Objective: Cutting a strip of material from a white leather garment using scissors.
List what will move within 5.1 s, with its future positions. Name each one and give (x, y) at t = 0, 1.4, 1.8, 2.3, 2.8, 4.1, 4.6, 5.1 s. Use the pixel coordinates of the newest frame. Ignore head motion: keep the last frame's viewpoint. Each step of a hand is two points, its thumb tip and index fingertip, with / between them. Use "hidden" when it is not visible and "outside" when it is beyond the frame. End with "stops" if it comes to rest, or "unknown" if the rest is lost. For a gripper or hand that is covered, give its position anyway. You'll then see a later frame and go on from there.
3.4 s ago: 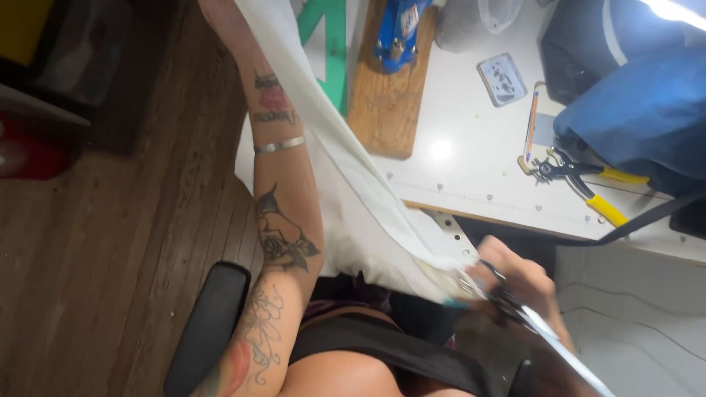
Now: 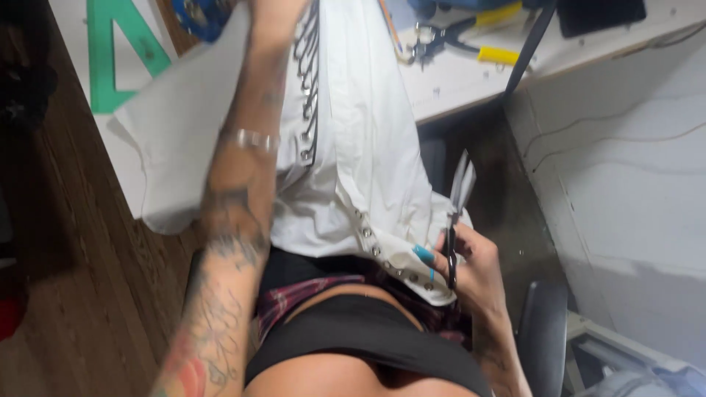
white garment with black lacing: (320, 143) (327, 149) (330, 154) (330, 161) (330, 159) (333, 158) (333, 154) (334, 126)
black-handled scissors: (455, 218) (373, 250) (384, 242) (382, 238) (384, 232) (382, 243) (375, 247) (389, 233)
right hand: (425, 251)/(439, 249) (378, 289)/(384, 301) (383, 276)/(385, 292) (375, 276)/(379, 279) (375, 269)/(374, 275) (385, 274)/(383, 287) (386, 283)/(384, 301) (408, 258)/(394, 289)

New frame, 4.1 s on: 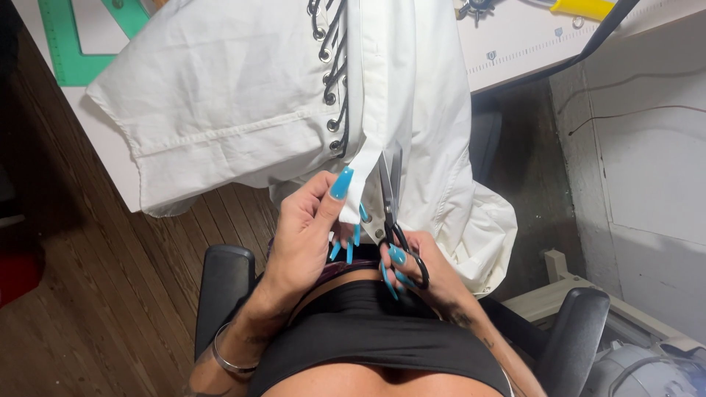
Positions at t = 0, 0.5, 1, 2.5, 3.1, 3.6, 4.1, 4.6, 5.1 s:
white garment with black lacing: (335, 119) (334, 115) (334, 80) (337, 116) (331, 100) (336, 104) (337, 103) (335, 103) (334, 110)
black-handled scissors: (390, 216) (382, 220) (398, 206) (400, 190) (405, 188) (404, 191) (406, 192) (407, 186) (409, 184)
left hand: (346, 191)/(359, 208) (333, 162)/(351, 174) (384, 96)/(396, 121) (371, 226)/(390, 239) (361, 156)/(359, 163) (387, 142)/(371, 171) (382, 142)/(366, 175) (383, 151)/(369, 175) (380, 159)/(362, 178)
right hand: (391, 250)/(389, 262) (391, 259)/(390, 276) (416, 235)/(400, 265) (400, 227)/(394, 244) (408, 226)/(409, 248) (407, 226)/(404, 244) (399, 225)/(406, 243) (403, 222)/(408, 240) (405, 219)/(409, 234)

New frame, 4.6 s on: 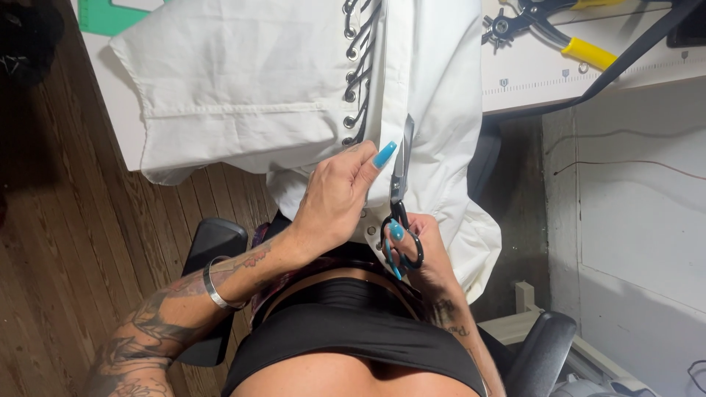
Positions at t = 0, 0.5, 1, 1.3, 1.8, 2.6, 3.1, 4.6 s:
black-handled scissors: (397, 193) (399, 192) (399, 194) (400, 192) (401, 185) (406, 185) stops
left hand: (384, 155)/(365, 177) (380, 163)/(358, 179) (377, 163)/(356, 179) (376, 166)/(358, 179) (378, 177)/(364, 189) (379, 183)/(364, 196) (377, 191)/(364, 200) (355, 135)/(367, 159)
right hand: (390, 227)/(390, 246) (391, 225)/(392, 240) (388, 226)/(394, 238) (385, 226)/(394, 242) (394, 217)/(395, 236) (397, 217)/(400, 233) (398, 214)/(401, 229) (412, 213)/(409, 240)

